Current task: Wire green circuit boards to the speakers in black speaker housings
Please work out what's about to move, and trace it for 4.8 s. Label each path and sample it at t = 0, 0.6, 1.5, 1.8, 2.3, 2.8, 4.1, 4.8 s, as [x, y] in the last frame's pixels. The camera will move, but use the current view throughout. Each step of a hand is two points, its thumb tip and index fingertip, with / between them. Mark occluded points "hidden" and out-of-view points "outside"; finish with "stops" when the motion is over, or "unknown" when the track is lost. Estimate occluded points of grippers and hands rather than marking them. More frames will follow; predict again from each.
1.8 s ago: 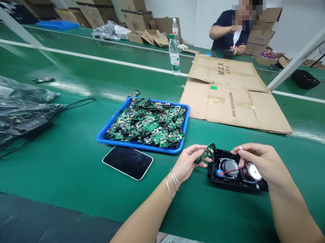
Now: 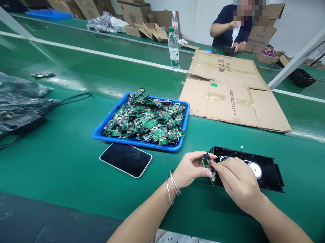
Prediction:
green circuit board: [209, 168] [210, 169] [244, 165] [246, 166] [243, 170] [247, 172] [243, 163] [241, 161]
left hand: [218, 178]/[216, 159] [217, 177]/[217, 160] [247, 170]/[248, 156] [248, 173]/[250, 164] [246, 174]/[255, 169] [248, 173]/[256, 179] [241, 166]/[247, 159] [244, 162]/[242, 153]
right hand: [219, 169]/[210, 165] [218, 168]/[211, 168] [257, 174]/[252, 174] [249, 173]/[245, 176] [247, 173]/[243, 177] [247, 173]/[243, 169] [250, 171]/[247, 172] [248, 170]/[244, 176]

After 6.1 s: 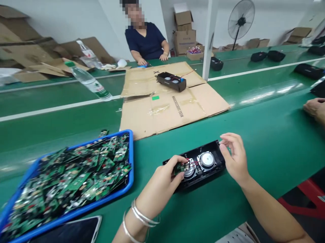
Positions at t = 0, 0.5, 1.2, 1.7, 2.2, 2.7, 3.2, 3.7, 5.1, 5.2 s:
green circuit board: [182, 167] [178, 172] [259, 181] outside outside outside outside outside hidden hidden
black speaker housing: [196, 167] [195, 171] [244, 189] [310, 183] [301, 150] [316, 149] [318, 147] [318, 147] hidden hidden
black speaker housing with wired board: hidden [277, 115] [277, 115] [277, 115] [278, 115] [278, 115] [266, 118] [262, 121] [238, 166] [236, 164]
left hand: [182, 171]/[186, 165] [181, 158]/[171, 174] [195, 150]/[191, 149] [256, 141]/[253, 128] unknown
right hand: [222, 145]/[220, 138] [202, 186]/[193, 153] [251, 212]/[247, 184] [309, 196]/[322, 185] [293, 157]/[313, 155] [280, 141]/[280, 134] [251, 143]/[245, 142] [242, 151]/[237, 150] [225, 161]/[223, 160] [225, 161]/[222, 160]

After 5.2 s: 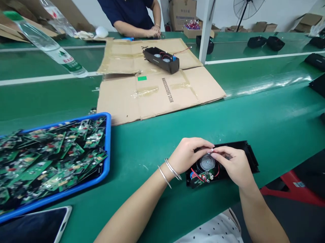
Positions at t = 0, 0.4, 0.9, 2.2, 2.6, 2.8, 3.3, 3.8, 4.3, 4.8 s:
left hand: [211, 150]/[215, 150] [209, 148]/[213, 149] [213, 150]/[215, 152] [214, 154]/[219, 160] [215, 155]/[219, 162] [214, 155]/[219, 162] [215, 156]/[220, 162] [214, 156]/[221, 161] [214, 155]/[221, 159] [216, 157]/[221, 153]
right hand: [213, 153]/[210, 153] [219, 150]/[216, 149] [221, 155]/[221, 159] [220, 161]/[221, 165] [220, 163]/[221, 167] [220, 164]/[220, 167] [219, 163]/[221, 166] [219, 161]/[221, 165] [219, 158]/[219, 162] [220, 156]/[220, 161]

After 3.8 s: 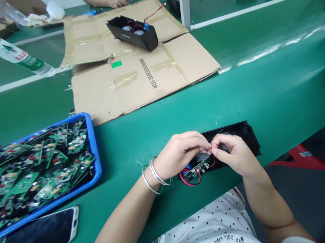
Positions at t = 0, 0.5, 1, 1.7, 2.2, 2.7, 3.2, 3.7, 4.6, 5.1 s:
left hand: [204, 146]/[213, 152] [205, 145]/[213, 150] [207, 147]/[213, 142] [204, 142]/[210, 141] [203, 143]/[210, 140] [205, 144]/[210, 140] [206, 145]/[208, 147] [209, 150]/[209, 151] stops
right hand: [212, 150]/[215, 155] [212, 147]/[212, 151] [212, 145]/[214, 150] [208, 148]/[206, 145] [210, 146]/[210, 146] [210, 146]/[210, 149] [211, 147]/[212, 152] stops

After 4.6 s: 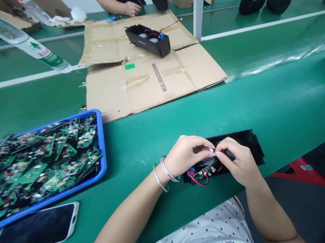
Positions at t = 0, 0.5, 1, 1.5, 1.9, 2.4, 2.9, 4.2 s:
left hand: [215, 155]/[215, 152] [215, 154]/[216, 154] [213, 151]/[214, 152] [211, 144]/[211, 150] [209, 140]/[209, 150] [211, 146]/[212, 148] [211, 148]/[213, 150] [212, 146]/[211, 148]
right hand: [217, 152]/[217, 157] [218, 152]/[218, 157] [218, 151]/[218, 157] [221, 146]/[216, 145] [216, 149]/[214, 150] [218, 149]/[215, 151] [215, 149]/[213, 150] [215, 148]/[213, 149]

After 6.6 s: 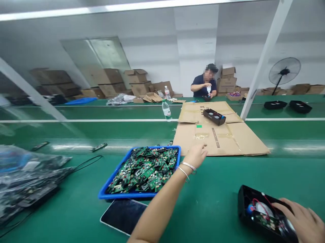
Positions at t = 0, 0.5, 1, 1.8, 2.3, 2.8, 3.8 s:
black speaker housing with wired board: [268, 216] hidden hidden outside outside outside hidden
black speaker housing: [214, 117] [214, 117] [214, 117] [220, 130] [223, 148] [241, 198] [241, 202]
green circuit board: [170, 143] [170, 143] [167, 143] [168, 130] [155, 161] [165, 170] [190, 193]
left hand: [206, 150]/[207, 145] [167, 142]/[164, 141] [165, 142]/[163, 143] [167, 131]/[166, 131] [154, 163]/[157, 159] [171, 172]/[174, 173] [189, 190]/[187, 189]

